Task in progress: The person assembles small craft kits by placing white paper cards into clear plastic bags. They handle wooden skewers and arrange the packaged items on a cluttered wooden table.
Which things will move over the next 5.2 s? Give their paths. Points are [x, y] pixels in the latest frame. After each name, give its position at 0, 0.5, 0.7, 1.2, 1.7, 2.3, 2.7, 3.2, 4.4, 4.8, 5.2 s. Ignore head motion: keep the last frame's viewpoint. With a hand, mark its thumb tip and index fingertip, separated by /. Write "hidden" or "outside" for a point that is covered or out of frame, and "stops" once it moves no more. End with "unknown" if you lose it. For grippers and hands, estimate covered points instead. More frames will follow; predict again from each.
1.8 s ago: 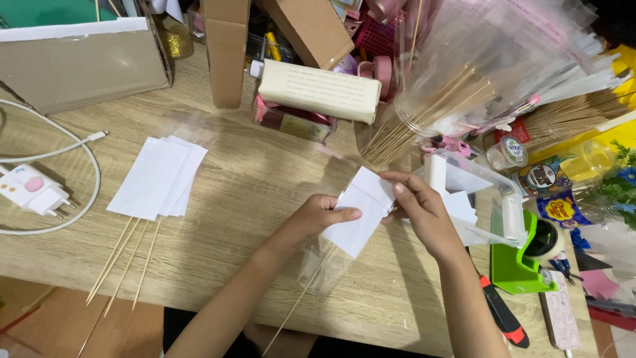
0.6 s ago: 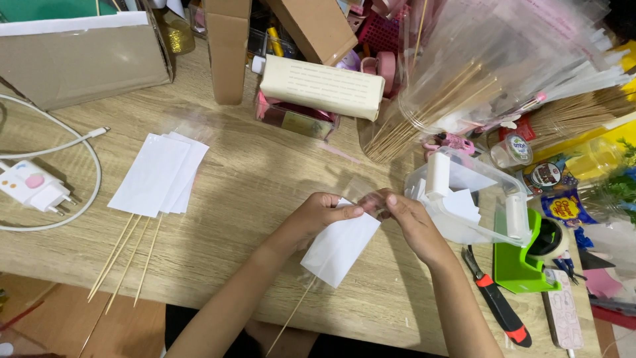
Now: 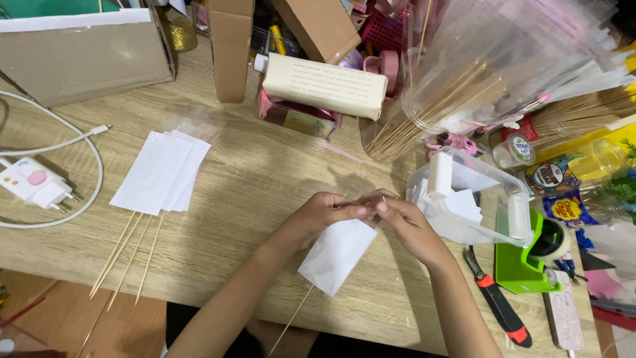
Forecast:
clear bag on skewer with white card: [338, 251] [335, 256] [349, 241] [338, 223] [168, 172] [177, 175] stops
clear plastic bag on skewer: hidden hidden hidden hidden hidden hidden hidden hidden outside [551, 164] [439, 223]
left hand: [368, 211]/[367, 214] [367, 209]/[367, 211] [366, 221]/[368, 220] [338, 216]/[330, 218] [166, 163]/[156, 155] [173, 173]/[154, 145] [286, 159]/[288, 130] [327, 185]/[338, 172] [310, 174]/[314, 156] [312, 175]/[308, 149] [344, 202]/[347, 198]
right hand: [378, 205]/[361, 217] [363, 220]/[362, 228] [389, 204]/[386, 210] [392, 200]/[391, 193] [391, 202]/[388, 194] [388, 204]/[385, 195] [379, 207]/[376, 195] [485, 185]/[483, 179] outside unknown

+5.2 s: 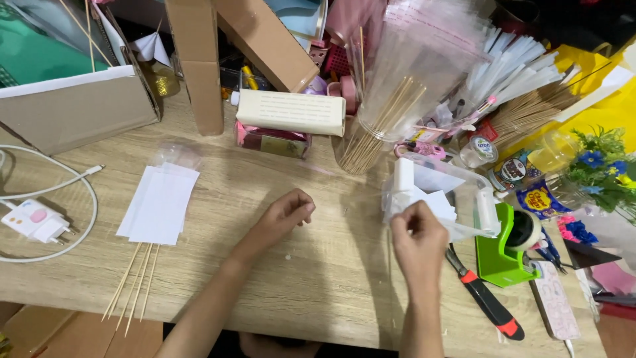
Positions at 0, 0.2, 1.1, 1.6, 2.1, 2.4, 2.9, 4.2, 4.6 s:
clear plastic bag on skewer: [399, 219] [342, 224] [313, 230] [311, 233] [316, 238] [315, 238] [313, 241] stops
left hand: [310, 209]/[315, 206] [326, 221]/[334, 214] [308, 195]/[316, 192] [311, 197]/[314, 195] [320, 205]/[324, 204] [320, 207]/[325, 205] [320, 208]/[328, 208] [320, 208]/[327, 209] [322, 210]/[326, 216]
right hand: [397, 221]/[398, 224] [353, 215]/[357, 218] [325, 216]/[329, 195] [320, 228]/[322, 221] [428, 195]/[426, 197] [423, 186]/[417, 207] [444, 214]/[436, 207] [437, 231]/[434, 220] [450, 181]/[452, 176]

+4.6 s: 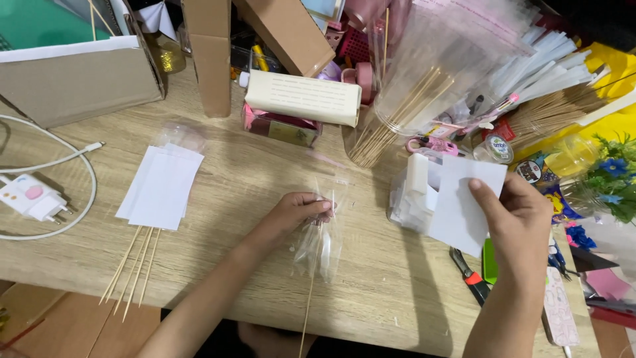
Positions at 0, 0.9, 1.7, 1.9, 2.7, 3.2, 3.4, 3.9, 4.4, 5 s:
clear plastic bag on skewer: [318, 239] [323, 243] [322, 249] [319, 254] [315, 246] [317, 243] [318, 243] [318, 244] [313, 252] [325, 220]
white paper card: [465, 204] [362, 183] [370, 192] [365, 196] [340, 216] [320, 237] [321, 238] [321, 240] [313, 252] [325, 220]
left hand: [331, 205]/[334, 211] [335, 216]/[340, 215] [339, 223]/[344, 226] [339, 224]/[342, 229] [341, 217]/[341, 224] [337, 215]/[337, 222] [337, 214]/[336, 222] [339, 214]/[339, 222] [338, 215]/[336, 224] [332, 214]/[330, 217]
right hand: [471, 184]/[473, 178] [381, 180]/[380, 178] [391, 183]/[388, 179] [385, 187]/[381, 182] [374, 197]/[369, 188] [372, 214]/[350, 207] [371, 215]/[350, 205] [369, 216]/[349, 210] [363, 226]/[341, 221] [362, 198]/[368, 171]

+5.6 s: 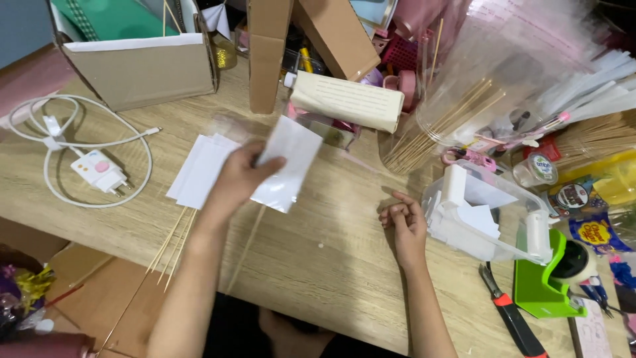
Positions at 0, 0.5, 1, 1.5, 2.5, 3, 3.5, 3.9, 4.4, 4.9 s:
clear plastic bag on skewer: [286, 164] [214, 172] [204, 172] stops
white paper card: [286, 164] [214, 172] [204, 172] stops
clear plastic bag on skewer: hidden hidden hidden hidden outside [434, 207] [374, 223] [359, 233] stops
left hand: [290, 166]/[288, 158] [206, 169]/[193, 153] [272, 158]/[268, 131] [344, 175]/[345, 170] [346, 183]/[348, 168] [362, 194]/[376, 208] [380, 211]/[386, 198] [371, 201]/[371, 202] [360, 196]/[364, 195] [364, 193]/[372, 196]
right hand: [395, 209]/[394, 194] [391, 210]/[390, 195] [389, 210]/[388, 195] [437, 185]/[431, 178] outside [436, 219]/[441, 220] [388, 214]/[385, 209] [374, 229]/[377, 217] [342, 245]/[358, 217] [356, 235]/[368, 218]

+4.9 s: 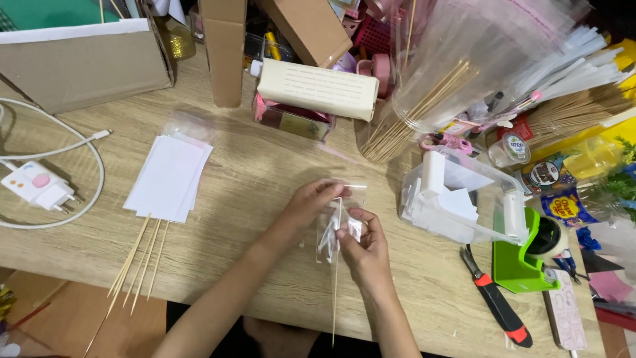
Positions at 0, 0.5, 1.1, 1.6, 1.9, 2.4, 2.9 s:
right hand: [338, 232]/[349, 213] [444, 206]/[443, 194] [438, 199]/[441, 183] [436, 203]/[440, 194] [442, 204]/[442, 195] [446, 208]/[448, 203] [459, 195]/[457, 187]

